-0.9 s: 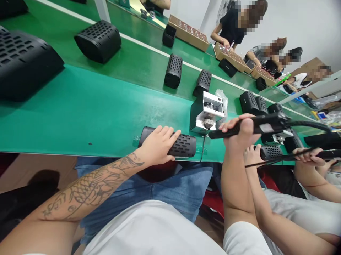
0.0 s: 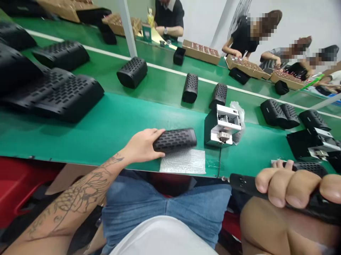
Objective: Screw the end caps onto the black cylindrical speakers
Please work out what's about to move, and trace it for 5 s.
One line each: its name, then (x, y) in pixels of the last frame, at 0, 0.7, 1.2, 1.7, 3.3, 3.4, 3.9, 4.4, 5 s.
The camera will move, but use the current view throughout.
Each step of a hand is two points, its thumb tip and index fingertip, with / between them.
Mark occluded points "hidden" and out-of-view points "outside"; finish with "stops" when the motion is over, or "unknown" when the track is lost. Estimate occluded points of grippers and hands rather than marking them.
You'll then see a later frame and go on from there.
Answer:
black electric screwdriver: (244, 157) (230, 148) (221, 147) (307, 205) hidden hidden (259, 184) (250, 178) (271, 135)
black cylindrical speaker: (175, 140) (165, 64) (184, 95) stops
black cylindrical speaker: (132, 72) (132, 72) (133, 71) (177, 148) (184, 160) stops
left hand: (163, 150)/(165, 129) (173, 81)/(165, 79) (136, 77)/(124, 74) (159, 158)/(163, 135) (191, 188)/(196, 191) (189, 188)/(196, 186) (167, 171)/(166, 141) (166, 170)/(167, 145) (167, 170)/(165, 146)

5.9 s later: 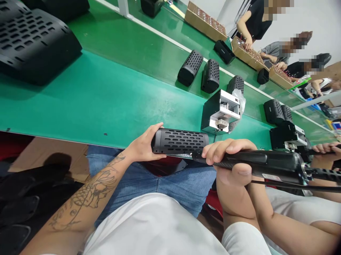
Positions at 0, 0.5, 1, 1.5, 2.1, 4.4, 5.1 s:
black electric screwdriver: (253, 162) (231, 149) (224, 153) (265, 124) (265, 126) (192, 166) (177, 152)
left hand: (164, 155)/(162, 124) (165, 155)/(163, 124) (166, 156)/(164, 124) (165, 154)/(162, 126) (165, 155)/(163, 126) (161, 158)/(164, 132) (162, 157)/(166, 134)
right hand: (237, 167)/(228, 158) (211, 153)/(211, 151) (199, 164)/(202, 155) (261, 115)/(249, 117) (267, 113)/(256, 118) (167, 175)/(173, 155) (144, 166)/(161, 157)

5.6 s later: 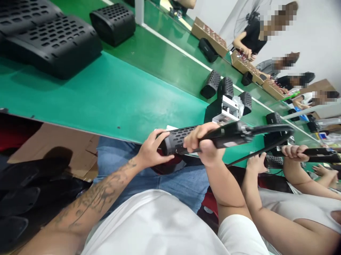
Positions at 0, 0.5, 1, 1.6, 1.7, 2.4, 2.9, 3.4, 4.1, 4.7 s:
black electric screwdriver: (218, 137) (257, 117) (294, 152) (256, 145) (255, 146) (253, 147) (268, 119) (276, 137) (237, 141) (271, 131)
left hand: (174, 155)/(170, 134) (183, 175)/(199, 177) (179, 148)/(182, 126) (180, 148)/(180, 125) (180, 148)/(179, 125) (181, 148)/(179, 125) (176, 145)/(178, 122) (173, 149)/(172, 121) stops
right hand: (207, 142)/(205, 139) (255, 107)/(250, 114) (287, 147)/(274, 143) (243, 140)/(241, 142) (241, 141)/(239, 144) (237, 147)/(236, 147) (266, 109)/(259, 114) (274, 131)/(260, 131) (219, 141)/(219, 143) (257, 125)/(251, 126)

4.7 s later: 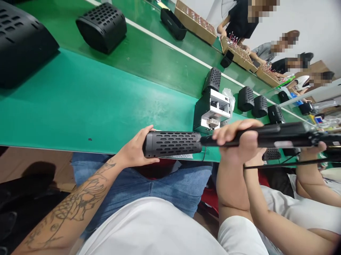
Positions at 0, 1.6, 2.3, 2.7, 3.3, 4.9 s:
black electric screwdriver: (258, 136) (190, 154) (264, 118) (250, 123) (214, 140) hidden
black cylindrical speaker: (173, 143) (171, 145) (158, 100) (167, 53) (179, 67) (179, 67)
black cylindrical speaker: (101, 27) (101, 27) (101, 27) (101, 27) (119, 17) (176, 145)
left hand: (158, 159)/(153, 125) (162, 161)/(158, 126) (152, 113)/(136, 90) (172, 68)/(151, 53) (130, 48)/(103, 31) unknown
right hand: (241, 129)/(235, 129) (155, 174)/(168, 158) (259, 106)/(254, 112) (250, 116)/(245, 118) (221, 136)/(212, 138) unknown

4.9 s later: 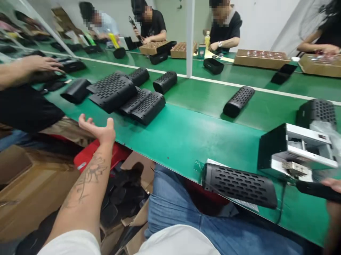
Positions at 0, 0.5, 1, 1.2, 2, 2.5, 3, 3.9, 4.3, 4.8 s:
black electric screwdriver: hidden hidden hidden outside outside outside outside outside outside (326, 231)
black cylindrical speaker: (240, 186) (240, 186) (240, 186) (240, 186) (237, 182) (237, 183) (236, 182) (235, 181) (234, 182) (233, 182)
black cylindrical speaker: (113, 95) (115, 95) (171, 122) (174, 124) stops
left hand: (122, 122)/(96, 116) (120, 102)/(97, 99) (171, 138)/(154, 124) (176, 136)/(161, 125) (212, 189)/(215, 159) stops

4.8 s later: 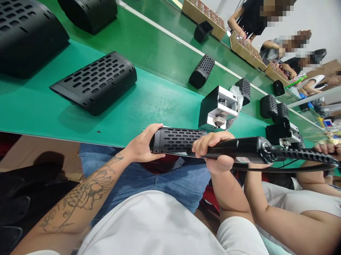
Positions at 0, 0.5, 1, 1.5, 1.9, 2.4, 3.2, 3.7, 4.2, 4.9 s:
black electric screwdriver: (234, 149) (229, 154) (227, 152) (264, 114) (260, 119) (241, 127) (192, 147) (260, 110) (282, 138) (249, 147)
black cylindrical speaker: (179, 141) (178, 141) (178, 140) (179, 140) (180, 140) (176, 141) (172, 141) (177, 148) (178, 135) (178, 138)
left hand: (164, 154)/(163, 125) (164, 155)/(164, 124) (164, 154)/(163, 123) (163, 152)/(164, 126) (164, 152)/(163, 126) (166, 155)/(164, 127) (167, 153)/(161, 126) (173, 186)/(190, 185) (180, 149)/(190, 128) (177, 148)/(188, 129)
right hand: (224, 165)/(211, 149) (211, 175)/(201, 151) (211, 170)/(203, 155) (277, 106)/(260, 107) (272, 111)/(255, 112) unknown

